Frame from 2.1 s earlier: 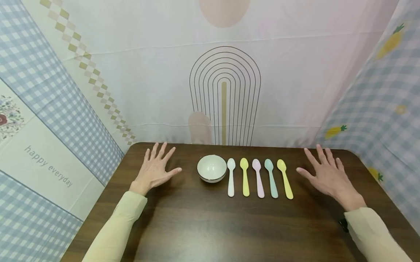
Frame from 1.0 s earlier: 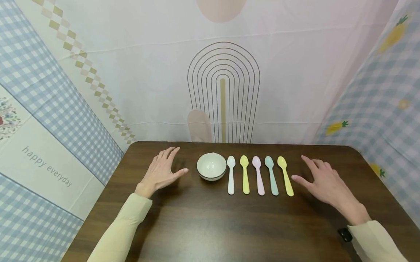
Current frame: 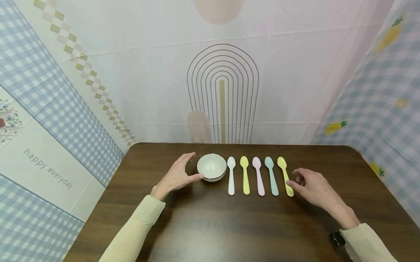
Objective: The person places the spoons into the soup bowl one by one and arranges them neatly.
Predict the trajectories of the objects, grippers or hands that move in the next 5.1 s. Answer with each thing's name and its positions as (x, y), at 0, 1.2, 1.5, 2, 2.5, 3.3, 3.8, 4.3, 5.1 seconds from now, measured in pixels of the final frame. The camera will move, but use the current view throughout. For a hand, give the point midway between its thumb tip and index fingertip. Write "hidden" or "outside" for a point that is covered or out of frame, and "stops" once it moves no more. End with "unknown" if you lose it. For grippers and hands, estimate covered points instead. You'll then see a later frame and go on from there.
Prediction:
yellow plastic spoon: (286, 176) (286, 176) (286, 176) (286, 176) (286, 176) (285, 174) (286, 172) (284, 169) (278, 167)
left hand: (200, 164) (211, 164) stops
right hand: (290, 178) (289, 187) (288, 188) (288, 189) (288, 190) (289, 189) (290, 186) (289, 183) (286, 177)

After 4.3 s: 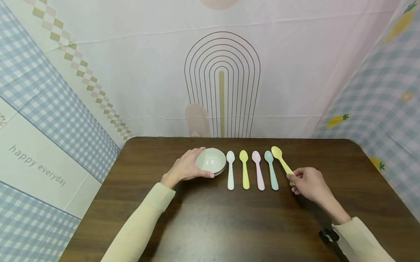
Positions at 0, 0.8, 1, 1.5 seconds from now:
yellow plastic spoon: (284, 164) (279, 163) (276, 163) (264, 161)
right hand: (290, 178) (287, 172) (284, 171) (276, 169)

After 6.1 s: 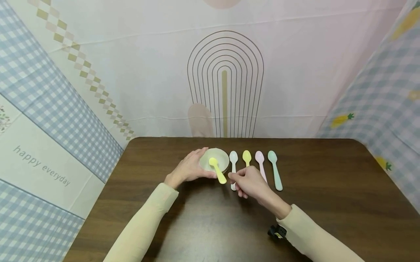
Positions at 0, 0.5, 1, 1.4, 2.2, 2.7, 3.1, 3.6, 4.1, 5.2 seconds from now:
right hand: (231, 180) (240, 179) (249, 177) (257, 179) (268, 181) (275, 183) (280, 184) (285, 185) (288, 186) (283, 189)

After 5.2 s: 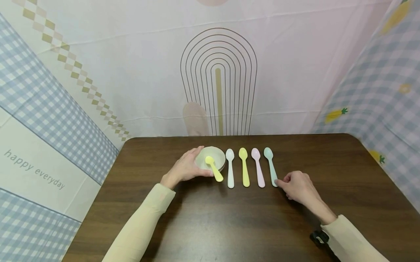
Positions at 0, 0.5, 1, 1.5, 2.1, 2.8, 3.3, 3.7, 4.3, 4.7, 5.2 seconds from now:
light blue plastic spoon: (272, 167) (272, 167) (272, 167) (272, 166) (271, 165) (272, 166) (272, 166) (277, 164) (279, 164) (275, 162) (265, 162)

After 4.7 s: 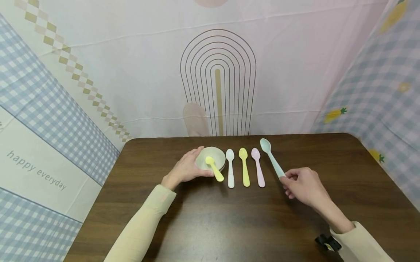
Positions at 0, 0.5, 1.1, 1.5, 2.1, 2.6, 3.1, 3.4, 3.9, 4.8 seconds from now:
light blue plastic spoon: (274, 162) (264, 161) (244, 164) (235, 166) (229, 166) (224, 166) (221, 166) stops
right hand: (282, 180) (273, 181) (254, 183) (246, 184) (237, 183) (235, 181) (231, 180) (229, 179) stops

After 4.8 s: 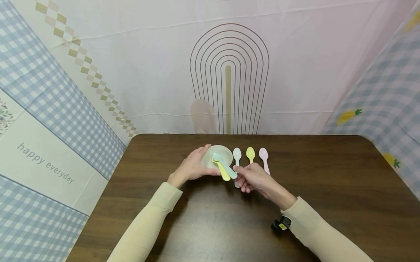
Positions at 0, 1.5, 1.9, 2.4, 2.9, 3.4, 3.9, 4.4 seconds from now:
right hand: (236, 176) (255, 185) (260, 185) (267, 185) (271, 186) stops

